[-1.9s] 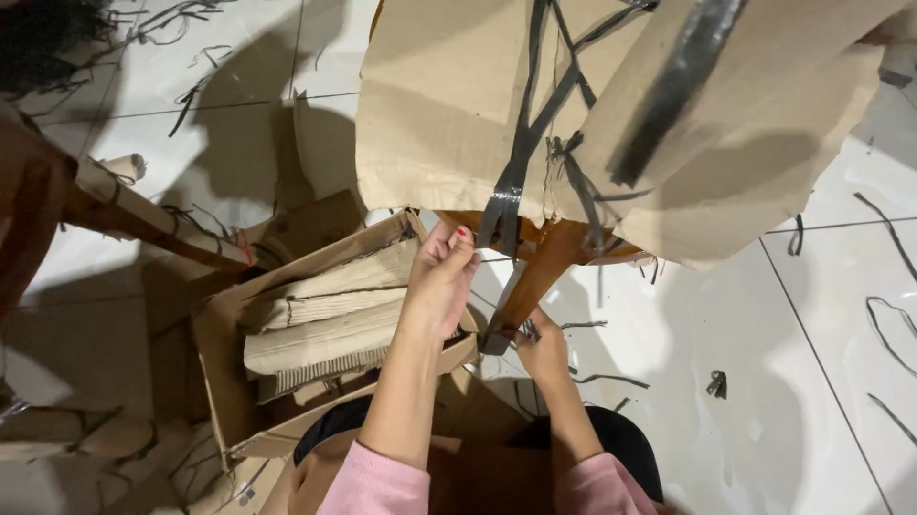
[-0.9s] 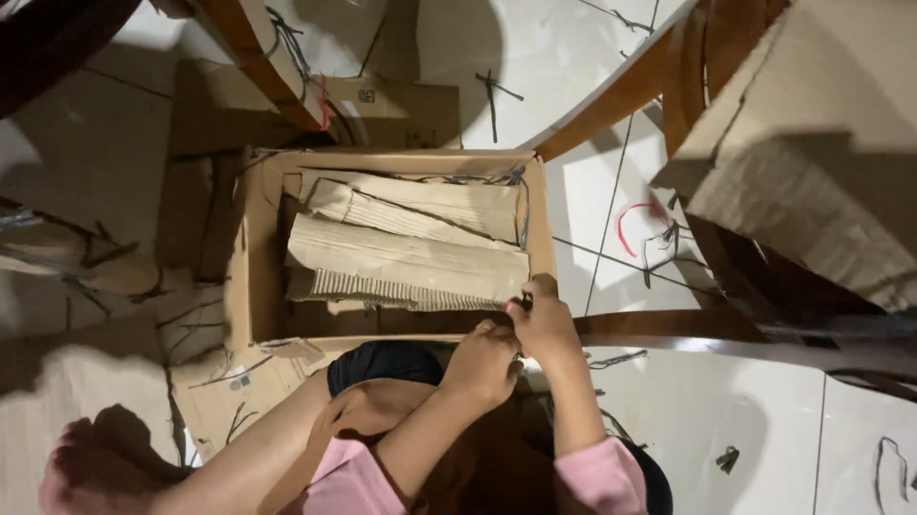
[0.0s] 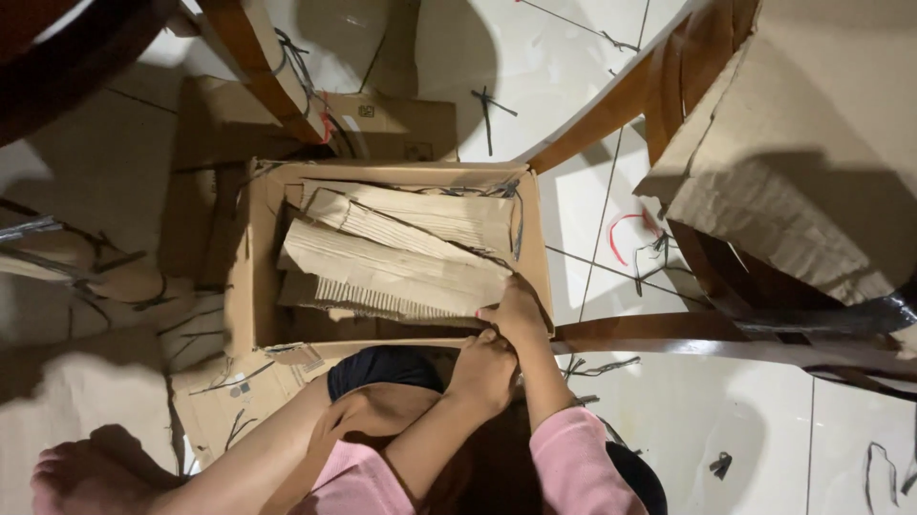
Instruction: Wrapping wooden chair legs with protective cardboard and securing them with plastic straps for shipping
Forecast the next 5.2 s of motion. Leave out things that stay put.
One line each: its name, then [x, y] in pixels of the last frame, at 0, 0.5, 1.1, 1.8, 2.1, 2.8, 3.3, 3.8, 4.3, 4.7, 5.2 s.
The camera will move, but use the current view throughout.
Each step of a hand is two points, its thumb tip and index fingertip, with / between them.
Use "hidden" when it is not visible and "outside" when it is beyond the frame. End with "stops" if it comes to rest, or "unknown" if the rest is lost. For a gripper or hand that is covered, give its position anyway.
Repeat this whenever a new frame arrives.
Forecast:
corrugated cardboard strip: [394, 272] [384, 274] [429, 309] outside outside [703, 406] [648, 402] [664, 405] [673, 400] stops
black plastic strap: hidden hidden hidden hidden hidden hidden hidden [573, 436] [574, 421] [574, 425] [630, 427]
left hand: [508, 375]/[505, 370] [512, 380]/[502, 373] [523, 373]/[509, 373] [580, 414]/[572, 403] [590, 418]/[564, 353] [559, 381]/[559, 370] [528, 439]/[537, 421] [551, 412]/[555, 371] [533, 392]/[544, 376] [548, 428]/[559, 416] [593, 438]/[609, 421]
right hand: [480, 312]/[507, 285] [482, 319]/[494, 274] [578, 341]/[578, 338] outside outside [605, 392]/[608, 398] [593, 377]/[595, 376] [583, 389]/[605, 377] [611, 424]/[614, 420] [595, 405]/[595, 413] [643, 426]/[640, 421]

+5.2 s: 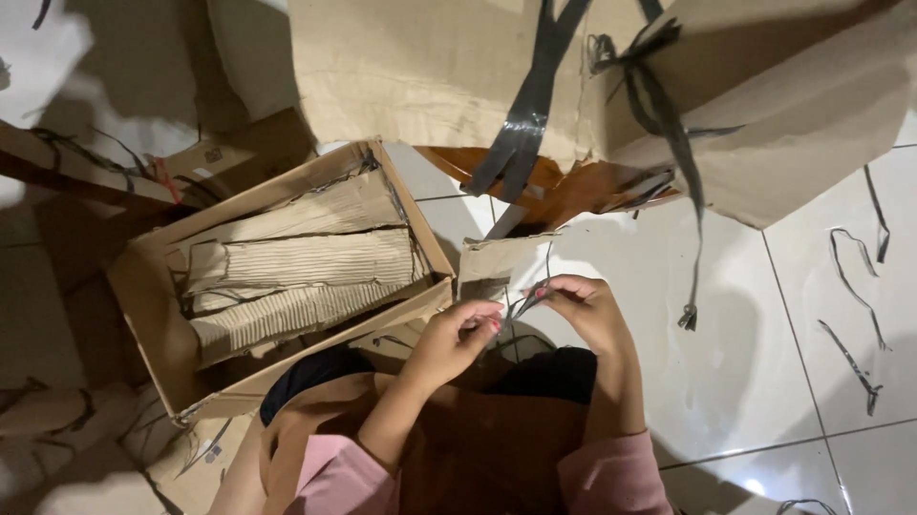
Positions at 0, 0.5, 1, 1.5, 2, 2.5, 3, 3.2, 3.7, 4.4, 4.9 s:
corrugated cardboard strip: [494, 262] [494, 262] [494, 262] [494, 262] [551, 228] [549, 228] [544, 228] [539, 225] [549, 212] [560, 207] [559, 218]
black plastic strap: [521, 303] [508, 306] [508, 315] [566, 282] [575, 230] [556, 229] [540, 243] [534, 247] [515, 249] [504, 230] [516, 242]
left hand: [496, 329]/[505, 308] [478, 321]/[488, 321] [487, 329]/[494, 328] [508, 317]/[518, 303] [536, 234]/[533, 224] [524, 218]/[525, 219] [520, 219]/[517, 216] [520, 220]/[518, 217] [521, 205]/[510, 185] [495, 230]/[519, 262] [501, 242]/[518, 275]
right hand: [541, 297]/[537, 294] [531, 298]/[526, 295] [517, 330]/[513, 314] [579, 264]/[575, 265] [589, 228]/[588, 228] [591, 212]/[599, 223] [591, 214]/[604, 203] [579, 218]/[595, 195] [525, 210]/[555, 198] [537, 191]/[552, 193] [533, 214]/[543, 203]

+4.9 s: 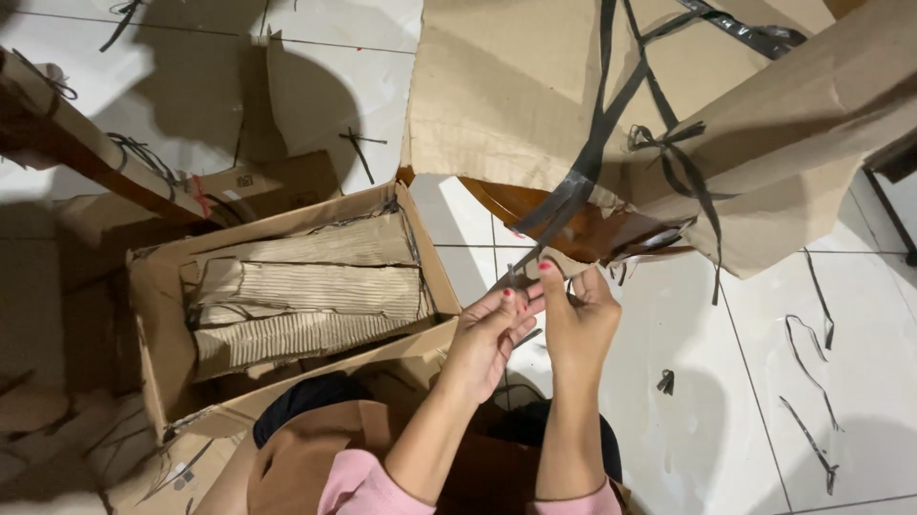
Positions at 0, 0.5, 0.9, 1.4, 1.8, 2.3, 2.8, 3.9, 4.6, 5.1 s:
corrugated cardboard strip: [562, 267] [533, 272] [526, 293] [526, 293] [556, 267] [549, 264] [549, 265] [549, 274] stops
black plastic strap: [527, 282] [555, 283] [575, 297] [564, 295] [584, 311] [577, 321] [586, 298] [558, 296] [563, 296] [551, 295]
left hand: [511, 285]/[523, 314] [552, 291]/[566, 308] [595, 323]/[600, 332] [594, 370]/[606, 359] [563, 310]/[576, 292] [578, 317]/[584, 288] [557, 299]/[576, 281] [551, 295]/[559, 306] [543, 308]/[547, 301] [553, 295]/[554, 292]
right hand: [540, 263]/[547, 256] [577, 296]/[581, 270] [586, 271]/[603, 276] [553, 328]/[550, 305] [584, 334]/[578, 322] [561, 333]/[563, 322] [617, 307]/[616, 290] [573, 296]/[584, 285] [588, 309]/[595, 310] [576, 302]/[593, 281]

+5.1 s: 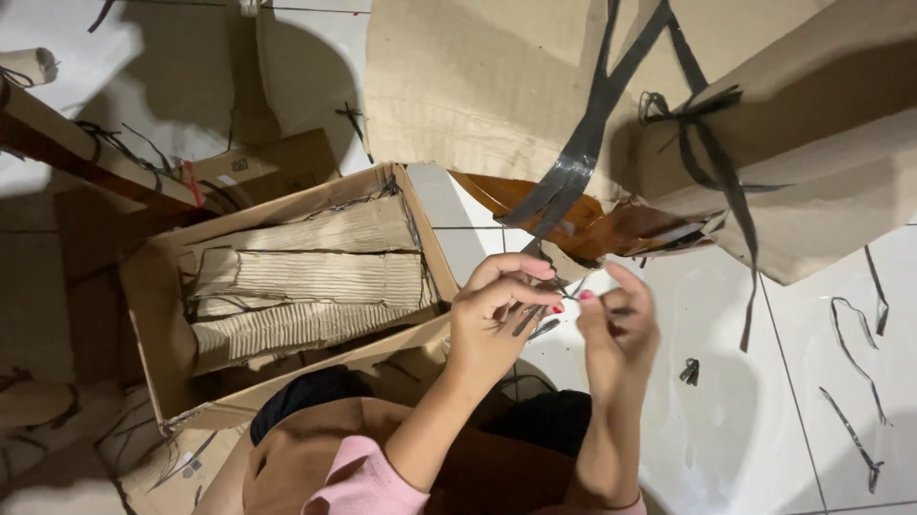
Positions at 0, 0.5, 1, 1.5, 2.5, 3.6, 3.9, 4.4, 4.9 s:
black plastic strap: [559, 292] [567, 278] [568, 293] [558, 280] [587, 277] [595, 302] [588, 305] [592, 291] [595, 288]
left hand: [559, 295]/[559, 294] [554, 298]/[554, 296] [548, 288]/[541, 286] [524, 275]/[522, 283] [583, 302]/[585, 287] [585, 303]/[592, 298] [600, 299]/[590, 289] [598, 296]/[589, 295] [595, 300]/[592, 301]
right hand: [589, 298]/[609, 272] [595, 269]/[587, 271] [581, 309]/[583, 330] [642, 309]/[622, 320] [609, 262]/[606, 279] [592, 361]/[599, 350] [630, 297]/[609, 294] [589, 309]/[593, 300] [600, 296]/[606, 292]

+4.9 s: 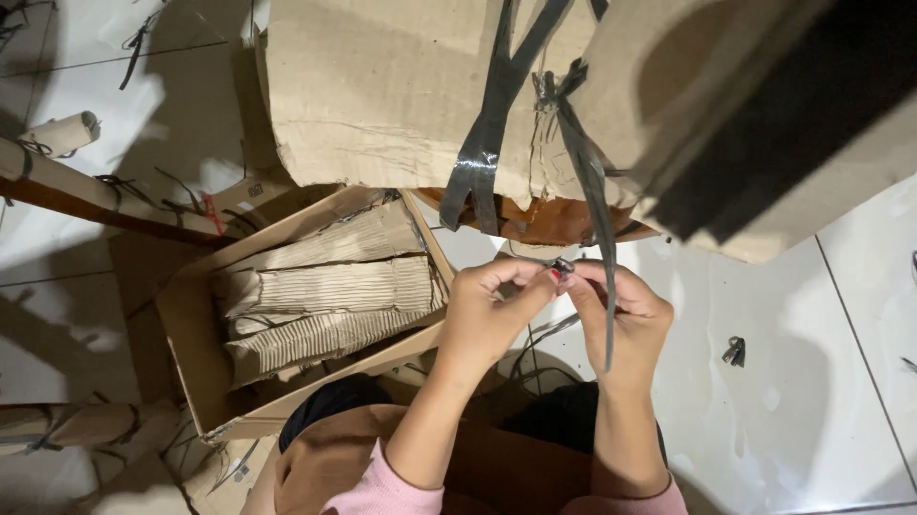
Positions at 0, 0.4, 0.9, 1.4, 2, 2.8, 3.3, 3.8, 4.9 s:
black plastic strap: [560, 266] [556, 266] [566, 271] [554, 266] [542, 254] stops
black plastic strap: hidden hidden hidden hidden hidden [482, 357] [484, 343] [466, 334] [489, 238]
left hand: [559, 279]/[558, 281] [559, 289]/[552, 281] [551, 276]/[558, 277] [525, 280]/[528, 280] [484, 292]/[469, 264] [473, 438]/[473, 432] [479, 379]/[478, 346] [465, 334]/[468, 330] [472, 226]/[485, 217]
right hand: [568, 274]/[573, 269] [568, 277]/[575, 267] [571, 278]/[581, 268] [578, 270]/[594, 269] [573, 282]/[582, 264] [503, 358]/[514, 361] [488, 341]/[487, 342] [491, 347]/[485, 348] [569, 225]/[559, 227]

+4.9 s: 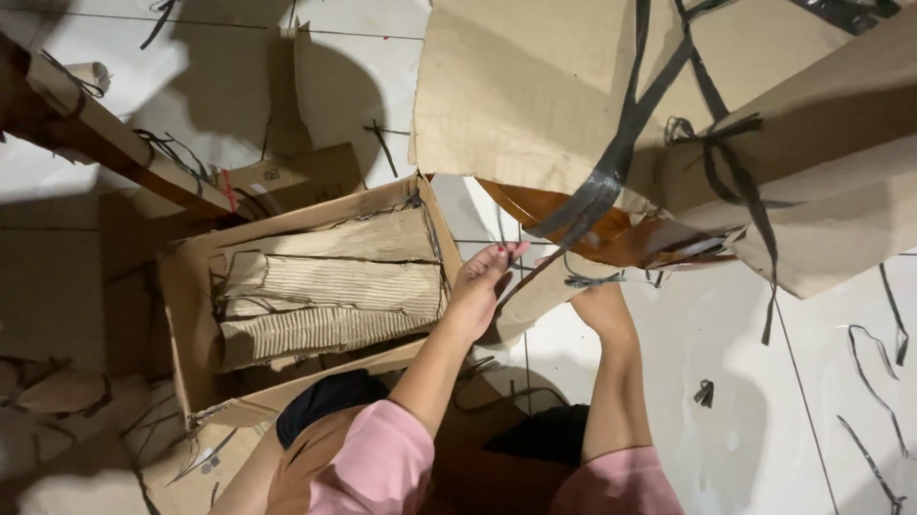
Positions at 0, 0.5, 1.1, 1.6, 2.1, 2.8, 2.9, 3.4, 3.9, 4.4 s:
black plastic strap: [514, 262] [491, 296] [567, 331] [555, 331] [548, 328] [556, 320] [546, 322] [551, 316] [543, 310] [570, 318]
left hand: [505, 247]/[517, 241] [495, 298]/[501, 303] [550, 334]/[560, 325] [548, 329]/[558, 330] [532, 332]/[552, 337] [538, 336]/[540, 343] [539, 333]/[538, 337] [536, 324]/[531, 329] [543, 317]/[545, 319] [563, 323]/[552, 314]
right hand: [588, 263]/[579, 263] [582, 307]/[577, 296] [566, 361]/[560, 347] [576, 336]/[574, 325] [555, 330]/[554, 323] [545, 324]/[547, 336] [563, 313]/[551, 336] [589, 308]/[568, 335] [598, 285]/[575, 310] [600, 326]/[595, 331]

